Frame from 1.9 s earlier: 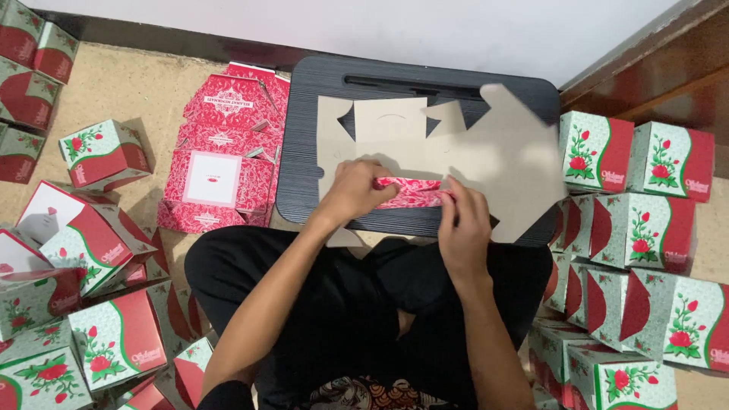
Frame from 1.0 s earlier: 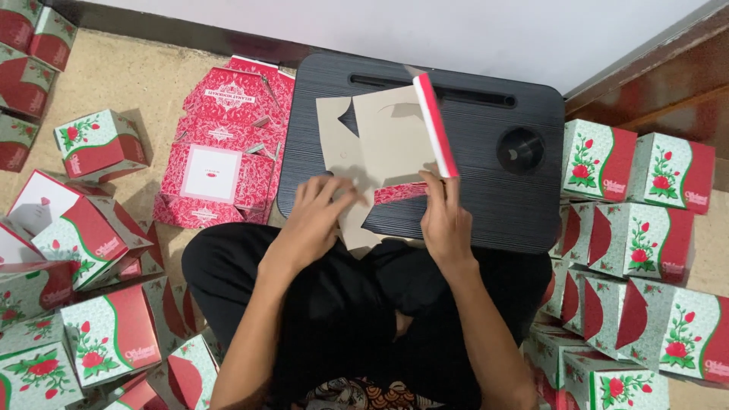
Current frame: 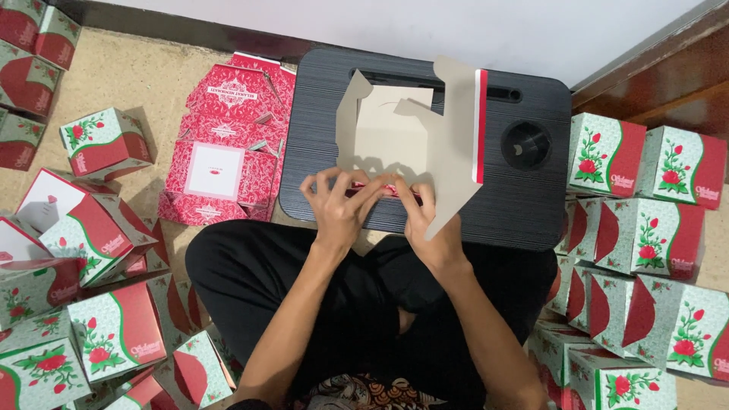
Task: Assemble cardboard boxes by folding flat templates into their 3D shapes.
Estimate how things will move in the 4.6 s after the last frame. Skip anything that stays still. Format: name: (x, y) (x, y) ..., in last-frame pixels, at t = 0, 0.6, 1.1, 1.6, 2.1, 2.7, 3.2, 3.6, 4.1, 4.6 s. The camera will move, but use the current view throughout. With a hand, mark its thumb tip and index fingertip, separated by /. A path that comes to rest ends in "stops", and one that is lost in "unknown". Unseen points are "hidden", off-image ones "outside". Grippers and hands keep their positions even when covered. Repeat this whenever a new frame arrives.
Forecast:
red patterned cardboard box: (408, 148) (405, 148) (407, 149) (443, 145) (444, 160) (428, 171) (413, 161) (407, 160) (408, 141) (413, 142)
left hand: (385, 187)/(386, 178) (377, 192)/(375, 189) (389, 195)/(387, 192) (362, 190)/(353, 147) (379, 198)/(375, 184) (448, 261)/(462, 221) (387, 229)/(383, 226) (389, 219)/(390, 214) (388, 176)/(395, 178) (407, 181)/(411, 180)
right hand: (415, 203)/(395, 180) (409, 204)/(392, 178) (402, 202)/(388, 180) (462, 198)/(461, 165) (499, 160)/(486, 153) (406, 276)/(437, 251) (447, 239)/(451, 226) (447, 216)/(447, 215) (448, 222)/(448, 204) (449, 192)/(447, 176)

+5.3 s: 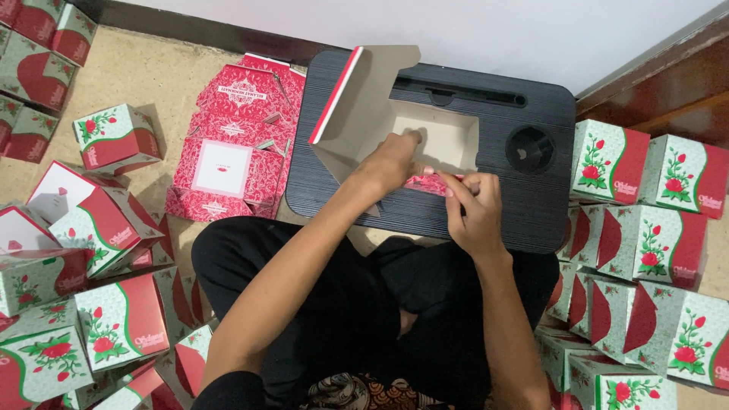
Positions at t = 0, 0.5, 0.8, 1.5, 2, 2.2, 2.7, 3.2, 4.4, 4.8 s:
red patterned cardboard box: (410, 134) (419, 143) (418, 143) (400, 141) (395, 141) (401, 140) (393, 136) (408, 134) (423, 143) (432, 147)
left hand: (424, 173)/(420, 141) (460, 264)/(455, 251) (367, 225)/(378, 200) (380, 178)/(377, 172) (372, 169)/(372, 166) (387, 178)/(377, 173) (391, 178)/(387, 179) (391, 179)/(385, 194) (393, 156)/(381, 150) (386, 144)/(363, 126)
right hand: (449, 189)/(438, 172) (441, 189)/(442, 169) (449, 186)/(437, 171) (432, 184)/(419, 172) (429, 186)/(416, 175) (430, 186)/(417, 177) (426, 180)/(418, 179) (419, 180)/(414, 184) (413, 193)/(406, 178) (482, 110)/(526, 66)

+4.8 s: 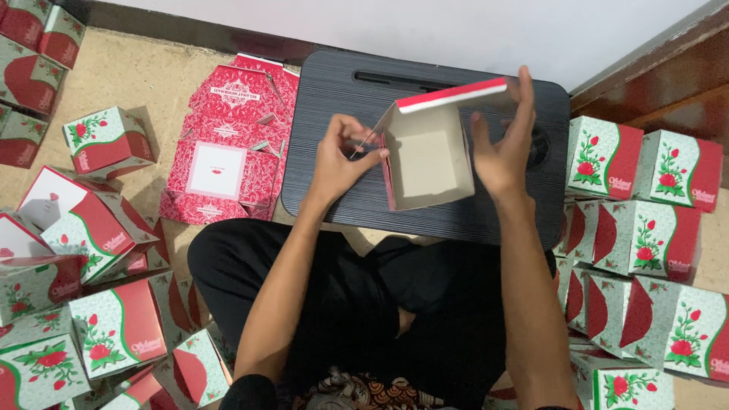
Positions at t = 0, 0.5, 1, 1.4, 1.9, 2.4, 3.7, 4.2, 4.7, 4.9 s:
red patterned cardboard box: (431, 154) (423, 144) (412, 163) (403, 162) (406, 166) (404, 166) hidden hidden hidden hidden
left hand: (384, 152)/(361, 134) (388, 140)/(383, 123) (365, 176)/(369, 156) (378, 198)/(378, 172) (385, 219)/(381, 187) (383, 207)/(380, 166) unknown
right hand: (481, 116)/(525, 72) (473, 137)/(494, 106) (451, 191)/(456, 162) (433, 209)/(440, 180) (430, 217)/(429, 206) (427, 216)/(424, 206) (458, 199)/(433, 193) (439, 200)/(426, 199) stops

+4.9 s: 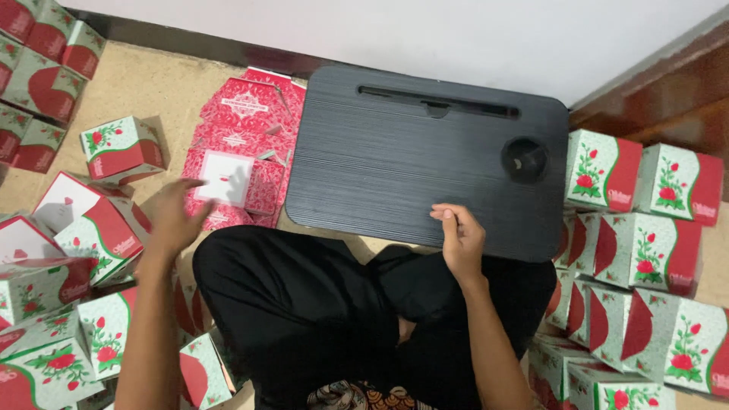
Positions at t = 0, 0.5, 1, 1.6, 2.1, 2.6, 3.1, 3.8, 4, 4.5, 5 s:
red patterned cardboard box template: (233, 151) (238, 142) (233, 119) (203, 64) (433, 209) (432, 196) (426, 192) (417, 193) (416, 192) (438, 190) (417, 177)
left hand: (213, 202)/(198, 184) (236, 227)/(216, 178) (218, 171)/(177, 117) (124, 160)/(133, 136) (359, 251)/(380, 256) (358, 132)/(363, 128) (413, 171)/(413, 144) (421, 127)/(420, 103) (419, 130)/(420, 103) (393, 115)/(366, 90) (416, 118)/(404, 96)
right hand: (448, 209)/(435, 207) (450, 202)/(436, 201) (452, 204)/(439, 202) (446, 205)/(435, 200) (487, 199)/(527, 176) (497, 159)/(526, 143) (441, 117)/(455, 87) (434, 118)/(434, 110) (436, 117)/(434, 108) (487, 125)/(504, 122) (447, 117)/(468, 93)

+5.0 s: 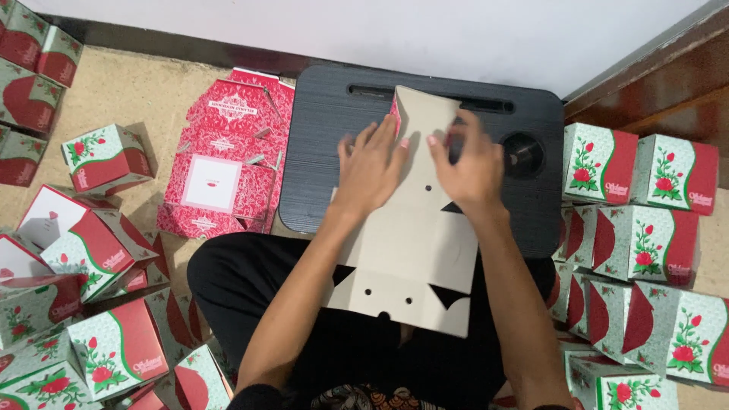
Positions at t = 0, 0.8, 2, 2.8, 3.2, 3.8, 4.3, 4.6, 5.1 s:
red patterned cardboard box template: (408, 207) (413, 204) (415, 191) (411, 195) (412, 195) (416, 166) stops
left hand: (405, 141)/(391, 116) (421, 142)/(421, 125) (405, 214)/(393, 180) (404, 194)/(394, 160) (403, 196)/(394, 169) (390, 166)/(403, 139) (372, 129)/(381, 130) (403, 162)/(407, 149) (399, 169)/(404, 143)
right hand: (437, 136)/(458, 111) (429, 150)/(431, 135) (422, 93)/(431, 75) (431, 197)/(423, 182) (436, 184)/(424, 162) (483, 127)/(481, 116) (468, 140)/(466, 141) (423, 153)/(424, 150) (467, 149)/(464, 132)

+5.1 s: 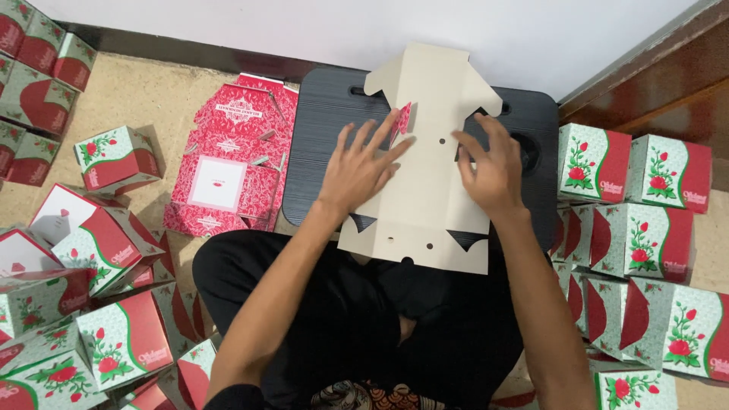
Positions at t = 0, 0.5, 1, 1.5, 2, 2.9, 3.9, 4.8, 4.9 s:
left hand: (401, 163)/(406, 139) (350, 183)/(336, 181) (412, 220)/(411, 202) (406, 222)/(411, 196) (377, 214)/(386, 198) (391, 281)/(386, 254) (376, 211)/(363, 180) (407, 221)/(419, 185) (406, 230)/(426, 200)
right hand: (466, 146)/(463, 129) (500, 189)/(495, 204) (424, 210)/(424, 190) (411, 227)/(425, 186) (460, 222)/(439, 208) (443, 285)/(444, 259) (459, 221)/(470, 208) (480, 204)/(463, 202) (525, 194)/(500, 188)

